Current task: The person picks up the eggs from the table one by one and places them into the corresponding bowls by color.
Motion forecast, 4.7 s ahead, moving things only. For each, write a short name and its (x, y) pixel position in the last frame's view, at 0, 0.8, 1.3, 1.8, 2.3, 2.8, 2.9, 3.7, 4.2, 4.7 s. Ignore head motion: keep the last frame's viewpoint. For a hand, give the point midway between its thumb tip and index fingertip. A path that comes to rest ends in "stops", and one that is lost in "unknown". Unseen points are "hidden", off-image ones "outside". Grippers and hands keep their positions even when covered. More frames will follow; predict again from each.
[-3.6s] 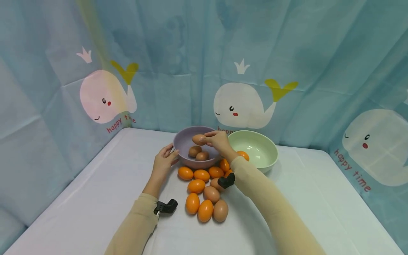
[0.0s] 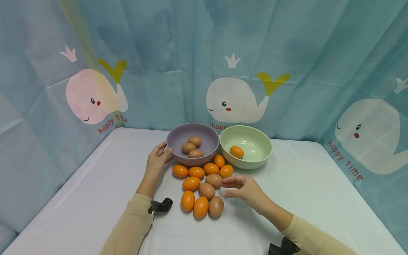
brown egg: (216, 207) (216, 207) (216, 207) (216, 207) (215, 188) (207, 161) (205, 156) (200, 142) (198, 143) (196, 145)
right hand: (218, 189) (216, 200) (212, 205) (211, 205) (212, 184) (203, 156) (202, 152) (196, 140) (194, 139) (192, 142)

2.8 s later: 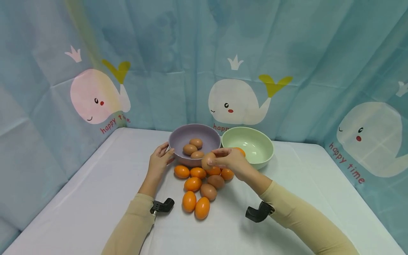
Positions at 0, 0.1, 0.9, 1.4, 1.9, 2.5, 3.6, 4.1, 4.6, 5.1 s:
brown egg: (208, 161) (207, 157) (202, 143) (200, 143) (198, 146) (197, 148) stops
right hand: (205, 157) (204, 152) (198, 140) (196, 140) (194, 143) (193, 148) (195, 145) (203, 162) (209, 177) (208, 185)

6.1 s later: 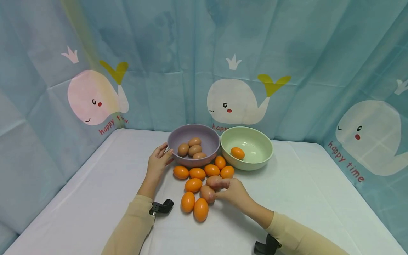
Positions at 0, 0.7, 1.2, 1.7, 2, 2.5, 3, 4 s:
brown egg: (208, 194) (208, 194) (208, 184) (203, 166) (198, 159) (194, 148) (188, 148) (186, 153)
right hand: (205, 192) (205, 195) (204, 184) (200, 166) (196, 159) (189, 147) (184, 146) (183, 155)

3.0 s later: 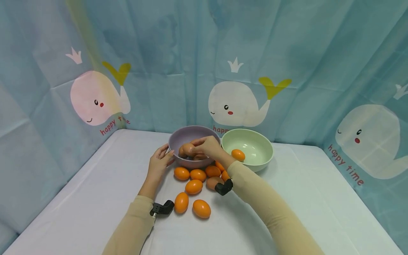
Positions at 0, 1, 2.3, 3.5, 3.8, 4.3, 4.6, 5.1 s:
right hand: (185, 148) (184, 156) (202, 166) (203, 195) (201, 200) (198, 205) (198, 209) (199, 204)

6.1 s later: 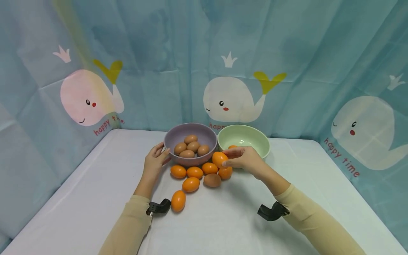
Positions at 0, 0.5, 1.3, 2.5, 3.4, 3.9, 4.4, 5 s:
orange egg: (220, 159) (224, 144) (230, 137) (230, 143) (235, 143) stops
right hand: (218, 159) (221, 142) (227, 136) (227, 142) (229, 139) (221, 157) (216, 169) (211, 177)

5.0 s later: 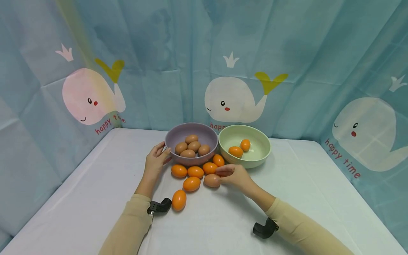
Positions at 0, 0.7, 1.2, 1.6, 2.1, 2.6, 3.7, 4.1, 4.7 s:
brown egg: (212, 181) (212, 183) (208, 158) (202, 149) (197, 148) (195, 149) (196, 153) stops
right hand: (212, 176) (209, 180) (206, 156) (198, 146) (193, 146) (190, 148) (190, 146) (192, 159) (191, 175)

